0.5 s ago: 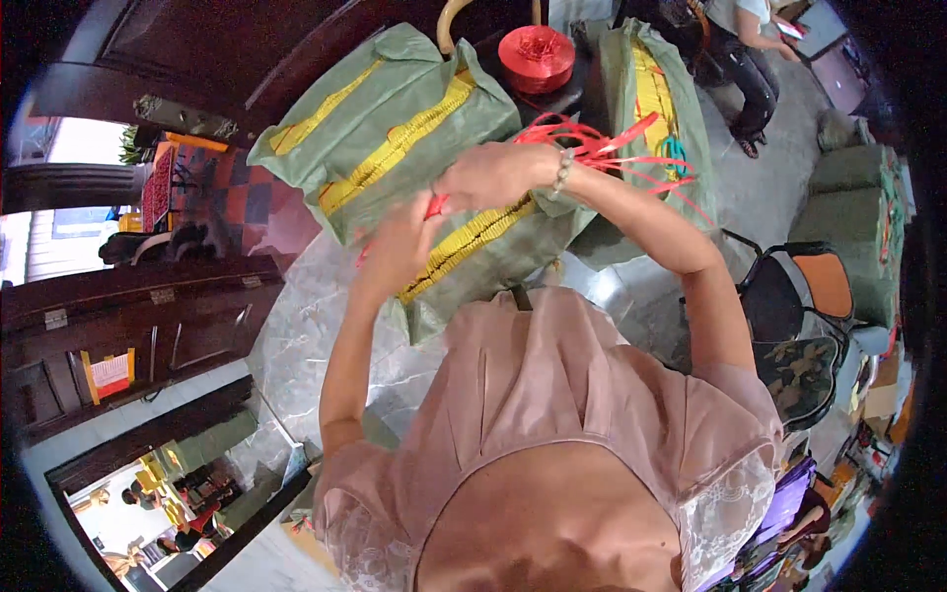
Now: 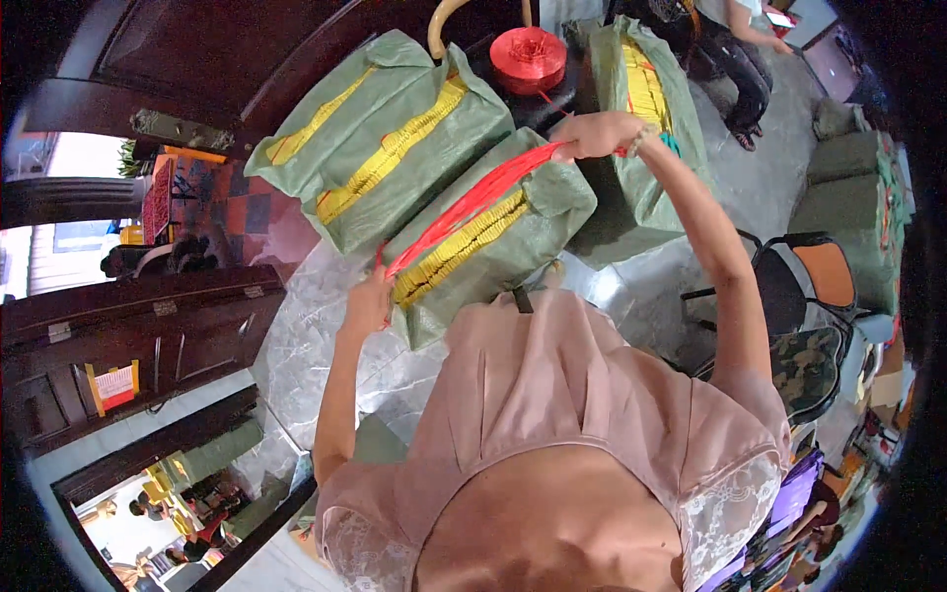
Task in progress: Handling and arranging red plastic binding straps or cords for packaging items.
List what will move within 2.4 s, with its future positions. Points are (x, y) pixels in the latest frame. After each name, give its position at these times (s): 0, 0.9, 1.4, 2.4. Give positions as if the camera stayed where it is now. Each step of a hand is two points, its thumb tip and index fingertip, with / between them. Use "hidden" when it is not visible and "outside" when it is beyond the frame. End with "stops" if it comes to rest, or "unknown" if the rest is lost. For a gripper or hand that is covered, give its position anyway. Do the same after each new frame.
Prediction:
bundle of red plastic straps: (473, 200) (452, 164) (476, 88) (378, 222)
left hand: (393, 285)/(384, 273) (461, 142)/(471, 148) (487, 98)/(482, 101) (210, 397)/(213, 407)
right hand: (553, 162)/(565, 158) (518, 96)/(508, 98) (514, 44)/(483, 46) (452, 173)/(477, 174)

